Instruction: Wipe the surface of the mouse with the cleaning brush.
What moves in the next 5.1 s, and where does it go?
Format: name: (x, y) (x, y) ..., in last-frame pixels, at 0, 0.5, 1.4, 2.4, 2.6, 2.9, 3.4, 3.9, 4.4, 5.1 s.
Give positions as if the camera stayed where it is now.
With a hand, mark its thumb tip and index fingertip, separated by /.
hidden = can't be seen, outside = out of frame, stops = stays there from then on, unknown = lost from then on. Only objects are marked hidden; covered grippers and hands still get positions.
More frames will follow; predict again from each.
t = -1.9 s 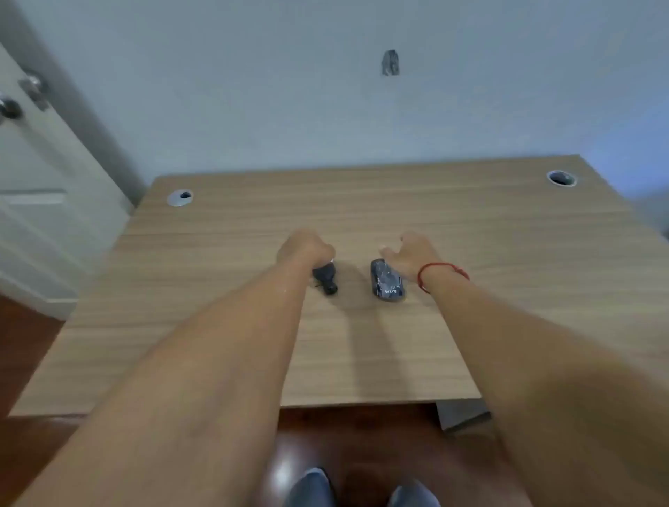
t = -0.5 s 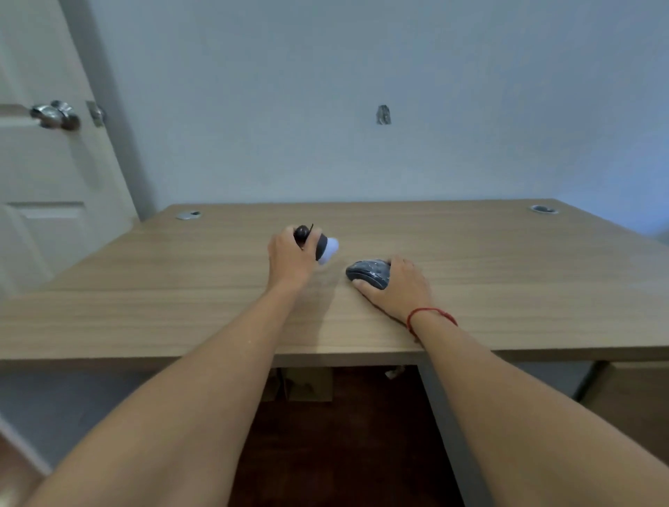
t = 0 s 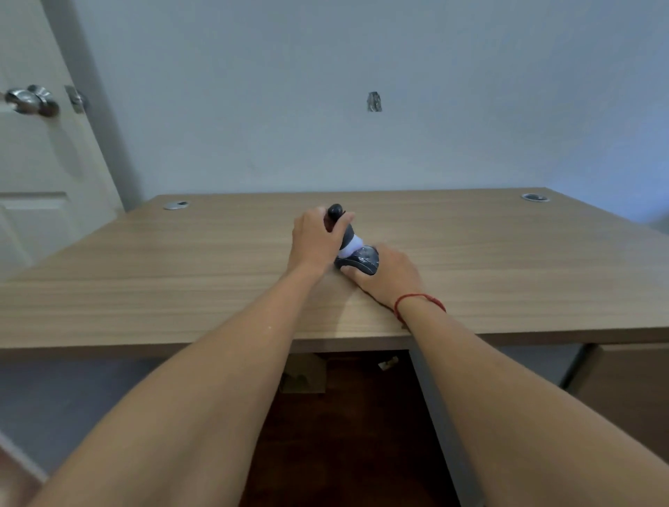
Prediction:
black cleaning brush with white bristles: (344, 233) (323, 242) (330, 243) (342, 239) (333, 245) (341, 228) (336, 226) (343, 222) (338, 230) (334, 243)
left hand: (349, 211)/(329, 234) (326, 219)/(314, 242) (337, 225)/(321, 238) (347, 222)/(334, 232) (342, 231)/(328, 242) (343, 212)/(332, 231) (339, 204)/(326, 224) (347, 202)/(334, 223) (342, 210)/(328, 232) (341, 228)/(327, 243)

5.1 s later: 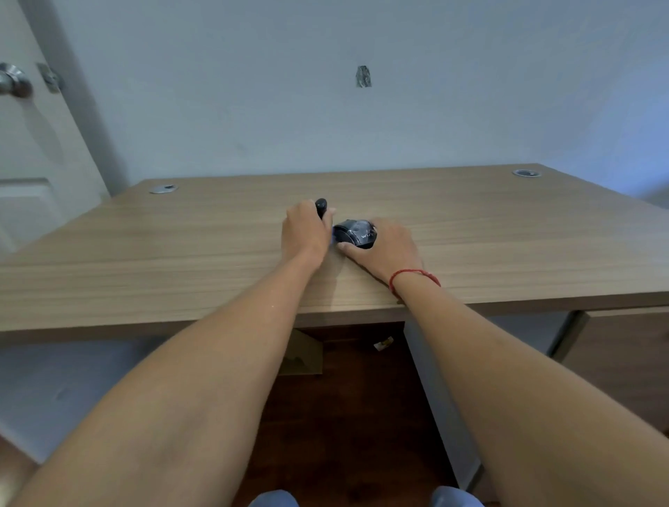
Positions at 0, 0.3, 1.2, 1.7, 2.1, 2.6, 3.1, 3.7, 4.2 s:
black cleaning brush with white bristles: (323, 220) (324, 219) (335, 225) (335, 223) (337, 228) (341, 231) (331, 226) (324, 218) (332, 205)
left hand: (330, 204)/(316, 220) (318, 193)/(315, 219) (335, 197)/(324, 225) (326, 200)/(328, 221) (332, 204)/(328, 225) (335, 210)/(334, 231) (327, 204)/(325, 223) (324, 200)/(322, 218) (331, 179)/(325, 206)
right hand: (339, 240)/(362, 237) (357, 224)/(362, 242) (363, 222)/(368, 242) (362, 222)/(367, 241) (364, 223)/(369, 242) (363, 222)/(369, 242) (362, 223)/(368, 241) (361, 224)/(365, 243) (355, 220)/(366, 238)

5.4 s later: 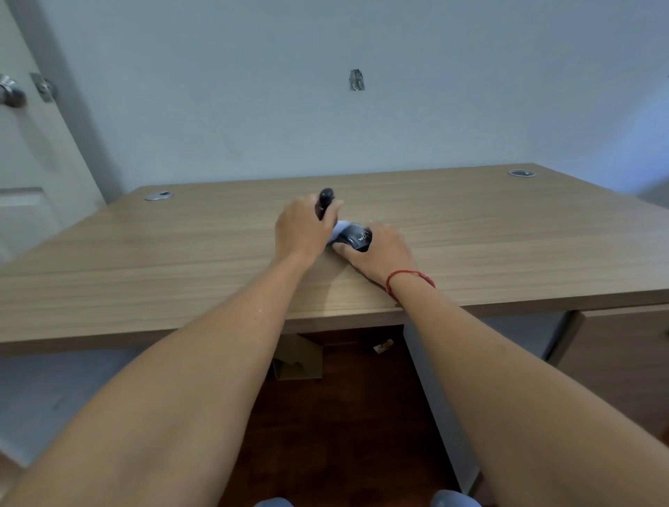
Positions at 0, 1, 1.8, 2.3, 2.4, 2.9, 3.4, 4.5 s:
black cleaning brush with white bristles: (330, 216) (313, 218) (312, 228) (327, 217) (325, 223) (326, 233) (334, 213) (333, 230)
left hand: (338, 196)/(320, 218) (322, 198)/(304, 225) (319, 205)/(302, 231) (330, 195)/(317, 223) (328, 202)/(316, 226) (331, 207)/(315, 234) (339, 192)/(325, 219) (332, 204)/(324, 231)
right hand: (335, 244)/(358, 243) (363, 225)/(362, 230) (349, 231)/(360, 227) (352, 231)/(361, 226) (353, 232)/(364, 227) (342, 231)/(358, 234) (336, 259)/(350, 249) (367, 222)/(364, 234)

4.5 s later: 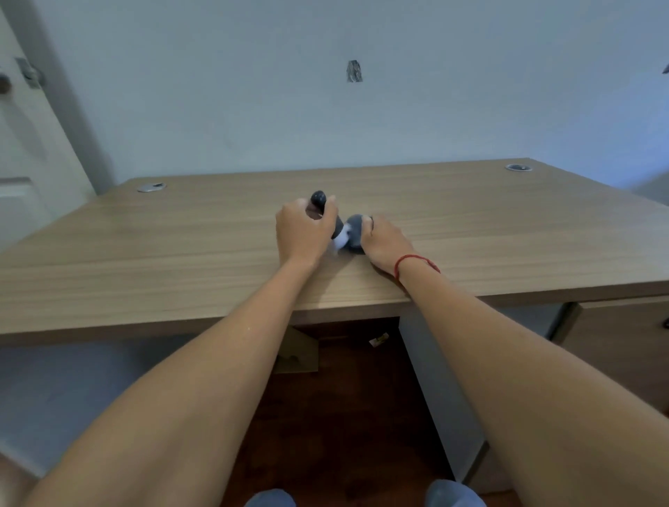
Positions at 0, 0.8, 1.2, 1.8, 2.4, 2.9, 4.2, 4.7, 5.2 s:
black cleaning brush with white bristles: (331, 223) (330, 212) (332, 221) (326, 217) (324, 201) (319, 215) (331, 208) (349, 194) (339, 205)
left hand: (331, 195)/(323, 223) (337, 193)/(327, 217) (334, 196)/(326, 218) (332, 197)/(327, 215) (330, 183)/(315, 207) (329, 198)/(313, 219) (335, 182)/(317, 209) (355, 177)/(335, 202) (347, 190)/(329, 212)
right hand: (366, 215)/(362, 227) (344, 220)/(355, 235) (332, 240)/(354, 235) (341, 254)/(350, 236) (333, 236)/(350, 238) (344, 236)/(367, 215) (341, 236)/(364, 237) (337, 240)/(367, 215) (344, 242)/(372, 216)

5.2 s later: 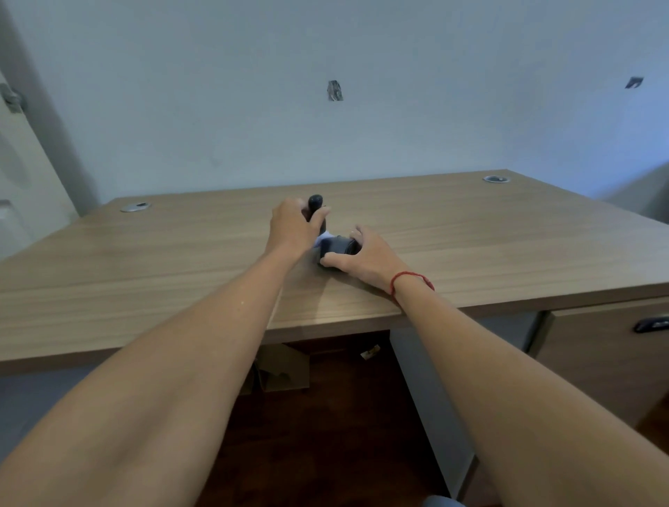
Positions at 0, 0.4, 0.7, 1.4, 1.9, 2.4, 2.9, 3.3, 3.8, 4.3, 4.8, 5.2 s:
black cleaning brush with white bristles: (319, 221) (328, 219) (333, 218) (319, 229) (326, 235) (312, 227) (306, 229) (307, 218) (300, 238) (313, 213) (303, 231) (289, 247)
left hand: (326, 206)/(309, 228) (338, 205)/(326, 218) (343, 204)/(326, 224) (323, 207)/(307, 231) (333, 215)/(316, 237) (308, 200)/(301, 225) (304, 202)/(295, 228) (308, 197)/(296, 223) (306, 218)/(288, 240) (315, 196)/(306, 218) (312, 214)/(294, 232) (292, 257)/(298, 249)
right hand: (324, 257)/(352, 231) (324, 259)/(347, 238) (324, 259)/(349, 235) (345, 239)/(340, 255) (346, 239)/(337, 253) (338, 226)/(336, 245) (340, 231)/(338, 248) (341, 231)/(335, 249) (341, 230)/(334, 246) (344, 231)/(337, 248) (343, 232)/(338, 245) (321, 245)/(330, 233)

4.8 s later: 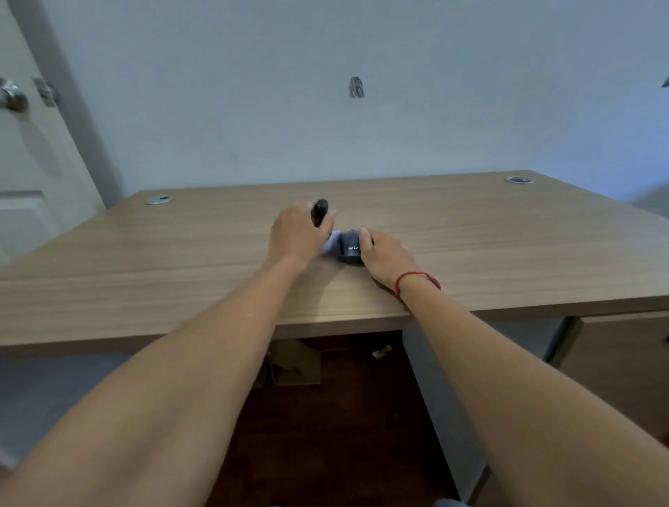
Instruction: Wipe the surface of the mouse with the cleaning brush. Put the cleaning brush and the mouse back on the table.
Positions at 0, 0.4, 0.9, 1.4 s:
black cleaning brush with white bristles: (324, 227) (310, 243) (307, 233) (303, 232)
dark gray computer mouse: (351, 247) (354, 245) (354, 227) (356, 228)
left hand: (333, 210)/(315, 228) (313, 253)/(318, 245) (320, 239)/(308, 235) (325, 254)/(284, 234)
right hand: (363, 229)/(357, 242) (342, 242)/(351, 230) (345, 231)/(352, 231) (348, 263)/(373, 238)

